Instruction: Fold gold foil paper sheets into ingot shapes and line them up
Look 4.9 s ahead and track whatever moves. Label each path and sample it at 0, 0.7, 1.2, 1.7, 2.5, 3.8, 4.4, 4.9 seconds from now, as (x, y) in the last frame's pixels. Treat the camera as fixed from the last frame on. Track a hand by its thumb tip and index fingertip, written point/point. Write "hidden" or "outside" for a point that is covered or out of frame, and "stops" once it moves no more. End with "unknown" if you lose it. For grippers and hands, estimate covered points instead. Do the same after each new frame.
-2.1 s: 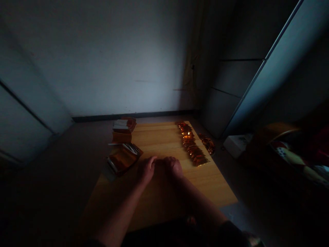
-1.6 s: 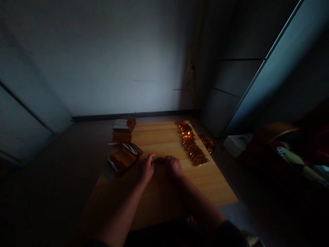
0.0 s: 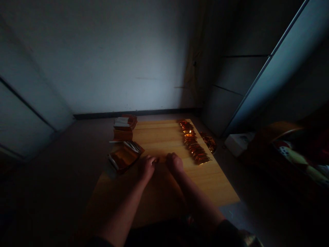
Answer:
left hand: (153, 162)/(158, 158) (156, 162)/(158, 161) (154, 165)/(157, 165) (156, 166)/(157, 169) (155, 166)/(156, 169) (155, 163)/(157, 163) (156, 161)/(157, 160) (156, 161)/(157, 160)

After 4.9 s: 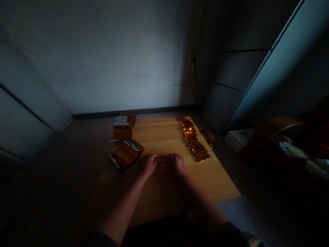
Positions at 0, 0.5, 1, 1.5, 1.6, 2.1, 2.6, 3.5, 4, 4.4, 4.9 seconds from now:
left hand: (157, 159)/(158, 157) (156, 159)/(157, 157) (155, 159)/(157, 158) (155, 159)/(157, 157) (155, 159)/(158, 157) (157, 160)/(159, 162) (160, 164)/(163, 166) (158, 164)/(161, 165) (152, 167)/(159, 164) stops
right hand: (168, 157)/(167, 159) (167, 157)/(167, 160) (167, 158)/(166, 159) (168, 157)/(168, 157) (168, 157)/(168, 157) (169, 157)/(168, 158) (171, 157)/(169, 158) (166, 158)/(164, 157) (162, 160)/(164, 157) (158, 159)/(164, 155) (167, 159)/(168, 157)

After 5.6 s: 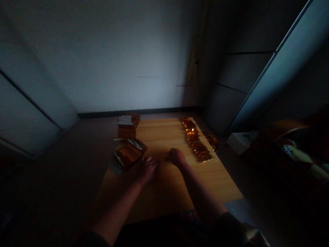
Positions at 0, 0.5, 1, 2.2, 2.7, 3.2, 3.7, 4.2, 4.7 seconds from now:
left hand: (155, 166)/(162, 164) (155, 166)/(161, 164) (163, 160)/(164, 157) (161, 157)/(163, 156) (161, 157)/(163, 157) (162, 157)/(164, 156) (162, 157)/(164, 158) (162, 158)/(163, 153) (160, 157)/(161, 158)

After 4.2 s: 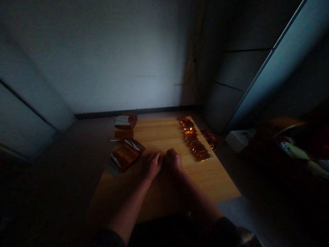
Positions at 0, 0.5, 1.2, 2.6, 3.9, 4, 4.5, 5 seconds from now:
gold foil paper sheet: (164, 156) (163, 157) (162, 157) (165, 157) (206, 162) stops
left hand: (160, 157)/(161, 153) (158, 157)/(159, 158) (155, 157)/(156, 159) (153, 161)/(158, 153) (153, 161)/(158, 156) (153, 161)/(158, 156) (151, 156)/(154, 155) (135, 160)/(132, 157)
right hand: (167, 157)/(166, 155) (167, 157)/(167, 155) (166, 157)/(166, 157) (171, 156)/(170, 158) (212, 162)/(210, 161) (213, 163)/(211, 161) (177, 158)/(174, 159) (166, 154)/(165, 158)

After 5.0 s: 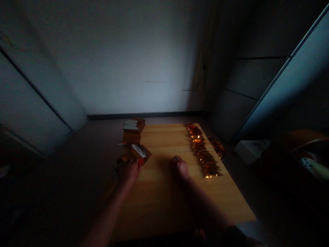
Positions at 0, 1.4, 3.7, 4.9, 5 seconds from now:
gold foil paper sheet: (129, 157) (135, 154) (169, 169) (168, 166) (167, 165)
left hand: (140, 166)/(138, 162) (142, 163)/(142, 164) (161, 164)/(165, 155) (160, 168)/(167, 162) (159, 167)/(166, 161)
right hand: (171, 162)/(170, 166) (171, 162)/(169, 165) (174, 169)/(175, 155) (173, 170)/(172, 172) (173, 166)/(173, 169)

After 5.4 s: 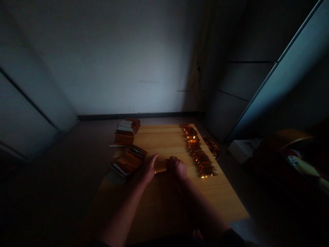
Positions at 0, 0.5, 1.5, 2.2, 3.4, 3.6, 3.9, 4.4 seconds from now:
left hand: (152, 168)/(159, 155) (151, 166)/(160, 159) (159, 167)/(157, 167) (159, 169)/(160, 164) (154, 174)/(160, 163) (157, 175)/(159, 163) (159, 174)/(159, 164) (159, 170)/(160, 163)
right hand: (168, 160)/(169, 163) (169, 160)/(170, 162) (170, 161)/(170, 162) (173, 163)/(173, 161) (178, 166)/(172, 160) (177, 165)/(173, 157) (175, 170)/(169, 161) (168, 170)/(165, 169)

